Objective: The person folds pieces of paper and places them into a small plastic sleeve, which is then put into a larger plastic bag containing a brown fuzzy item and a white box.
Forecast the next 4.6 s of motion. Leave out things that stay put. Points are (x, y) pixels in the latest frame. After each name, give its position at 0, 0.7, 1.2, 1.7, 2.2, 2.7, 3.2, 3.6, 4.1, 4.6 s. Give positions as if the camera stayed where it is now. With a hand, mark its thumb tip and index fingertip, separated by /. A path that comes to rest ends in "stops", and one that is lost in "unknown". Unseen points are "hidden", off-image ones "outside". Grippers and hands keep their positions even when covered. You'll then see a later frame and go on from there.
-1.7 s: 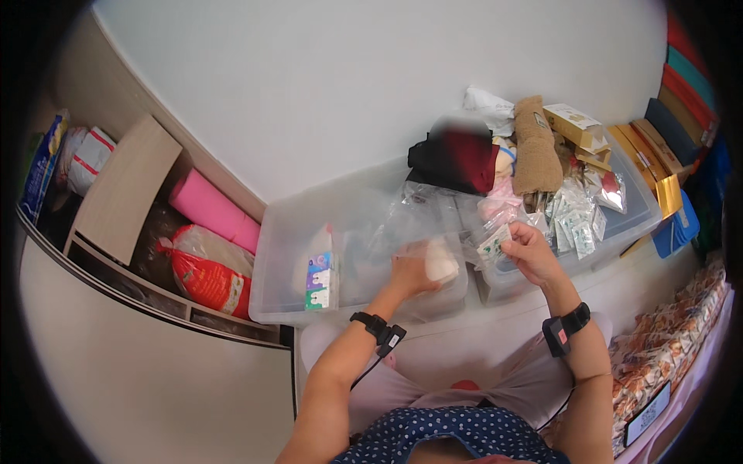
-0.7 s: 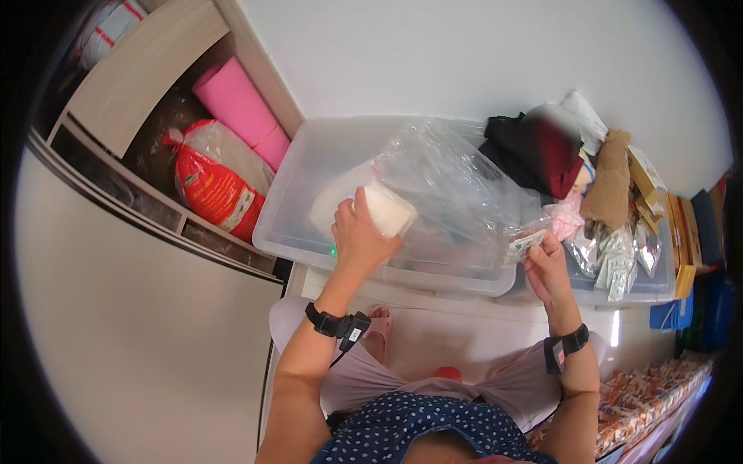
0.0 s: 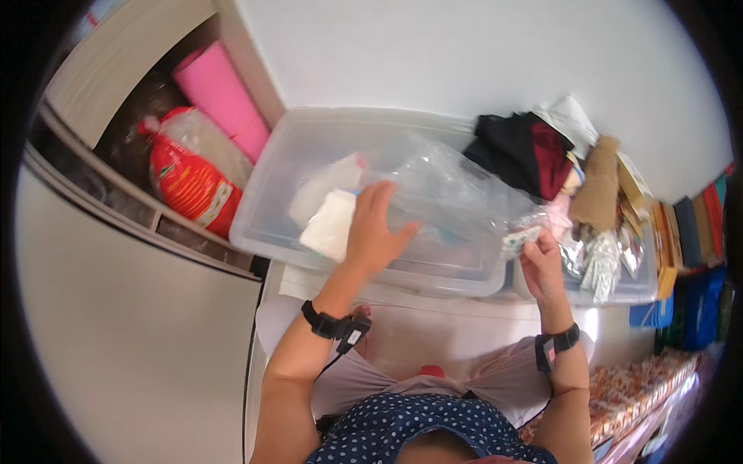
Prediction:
large clear plastic bag: (459, 195) (500, 201) (498, 203) (487, 205) (466, 202) (451, 212) (449, 212) (461, 207) stops
small sleeve with printed paper: (520, 240) (548, 274) (534, 285) (536, 250) (524, 240) (486, 229) (477, 224) (480, 227) (473, 236) (469, 249)
left hand: (410, 230)/(391, 186) (495, 287)/(506, 231) (508, 257)/(516, 238) (508, 253)/(515, 234) (504, 262)/(511, 233) (506, 280)/(507, 258) (500, 308)/(510, 269) (477, 258)/(486, 241) (464, 225)/(466, 222) (498, 245)/(498, 233)
right hand: (525, 246)/(523, 234) (549, 273)/(545, 266) (528, 285)/(530, 280) (537, 258)/(538, 252) (521, 246)/(522, 237) (496, 245)/(493, 239) (530, 248)/(546, 227) (540, 239)/(542, 230) (531, 248)/(534, 231) (489, 271)/(503, 234)

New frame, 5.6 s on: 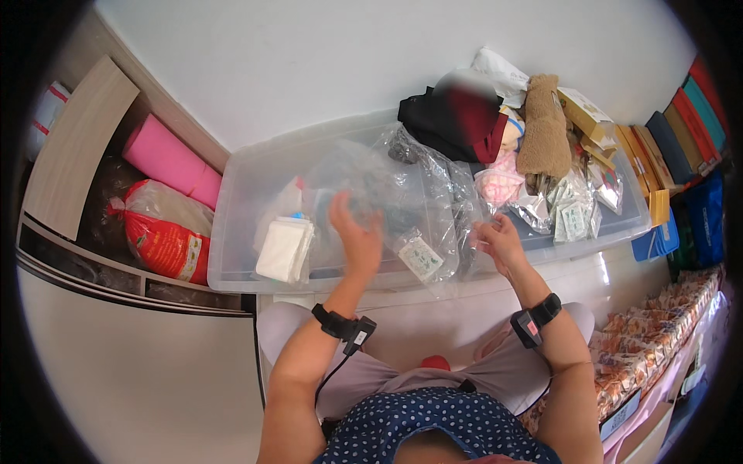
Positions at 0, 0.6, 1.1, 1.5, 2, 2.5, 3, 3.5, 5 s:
large clear plastic bag: (424, 203) (424, 200) (428, 198) (430, 201) (431, 220) (411, 217) stops
small sleeve with printed paper: (420, 258) (418, 248) (416, 238) (420, 243) (435, 253) (433, 253) (426, 245) (417, 242) (422, 246)
left hand: (376, 215)/(351, 200) (438, 281)/(438, 241) (430, 267)/(433, 257) (385, 220)/(369, 209) (401, 251)/(389, 247) (383, 245)/(370, 213) (408, 268)/(414, 235) (399, 250)/(401, 226) (362, 208)/(343, 193)
right hand: (478, 224)/(486, 215) (494, 225)/(485, 196) (483, 226)/(478, 211) (485, 225)/(491, 219) (494, 219)/(480, 216) (454, 275)/(447, 253) (451, 256)/(448, 234) (482, 232)/(475, 228) (473, 204)/(486, 172)

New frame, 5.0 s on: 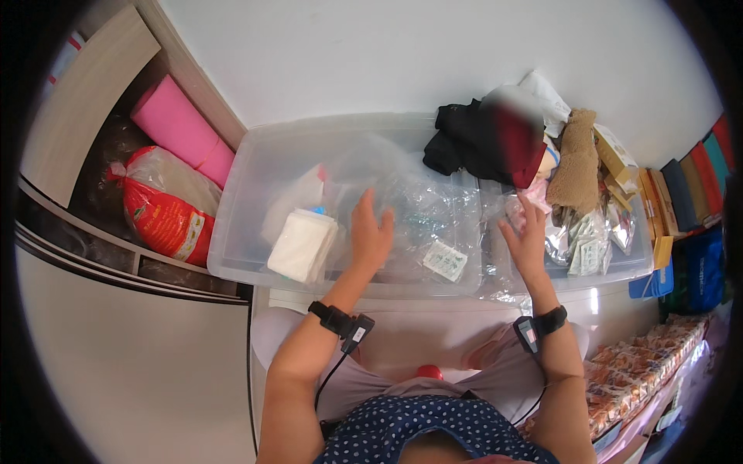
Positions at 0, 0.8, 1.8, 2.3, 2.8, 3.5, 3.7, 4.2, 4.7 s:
large clear plastic bag: (441, 230) (441, 235) (446, 239) (443, 233) (456, 241) (458, 228) (454, 225) (449, 224) (444, 214)
small sleeve with printed paper: (445, 261) (440, 262) (442, 260) (444, 259) (437, 239) (437, 220) (432, 220) (429, 220) (426, 216)
left hand: (388, 213)/(370, 193) (380, 186)/(380, 191) (372, 253)/(370, 228) (429, 301)/(442, 277) (407, 250)/(418, 230) (432, 289)/(436, 272) (423, 291)/(414, 263) (417, 296)/(411, 283) (407, 280)/(410, 275)
right hand: (501, 227)/(519, 197) (508, 229)/(503, 212) (516, 263)/(522, 243) (509, 282)/(505, 281) (509, 316)/(503, 307) (521, 264)/(521, 254) (516, 266)/(518, 256) (516, 264)/(514, 263) (508, 251)/(506, 248)

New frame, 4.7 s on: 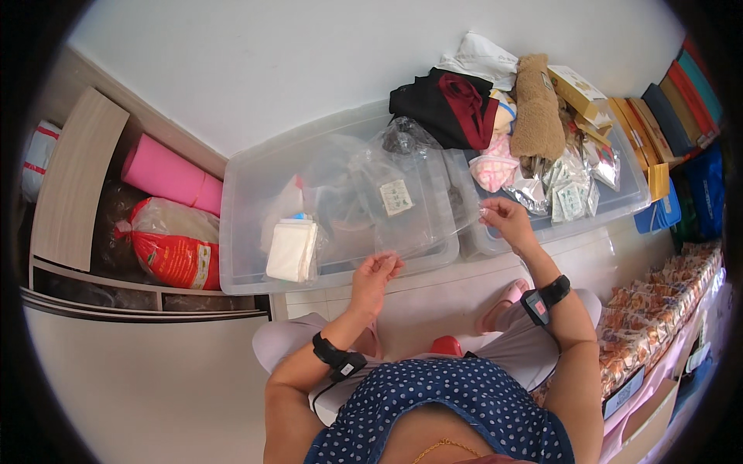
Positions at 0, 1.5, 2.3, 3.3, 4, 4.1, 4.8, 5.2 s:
large clear plastic bag: (412, 191) (408, 187) (408, 196) (415, 203) (409, 203) (409, 203) (401, 208) (401, 208)
small sleeve with printed paper: (396, 197) (398, 201) (401, 224) (419, 236) (383, 214) (381, 216) (368, 220) (360, 220)
left hand: (391, 259)/(394, 255) (420, 252)/(420, 238) (444, 272)/(449, 260) (422, 265)/(415, 251) (417, 267)/(410, 247) (417, 268)/(410, 248) (416, 259)/(406, 231) (411, 259)/(399, 232)
right hand: (484, 212)/(482, 210) (433, 240)/(430, 223) (414, 234)/(403, 208) (424, 224)/(425, 212) (418, 239)/(405, 222) (417, 239)/(404, 222) (413, 247)/(397, 228) (410, 244)/(393, 227)

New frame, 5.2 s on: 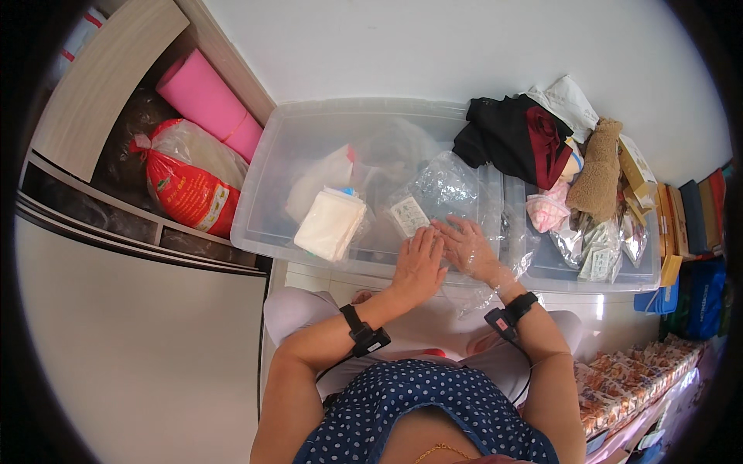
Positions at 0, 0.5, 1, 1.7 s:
large clear plastic bag: (453, 218) (450, 219) (438, 225) (465, 236)
left hand: (443, 270)/(441, 241) (441, 263)/(435, 235) (496, 279)/(501, 256) (585, 295)/(584, 297)
right hand: (445, 255)/(435, 232) (461, 259)/(457, 233) (508, 300)/(507, 282) (624, 304)/(618, 293)

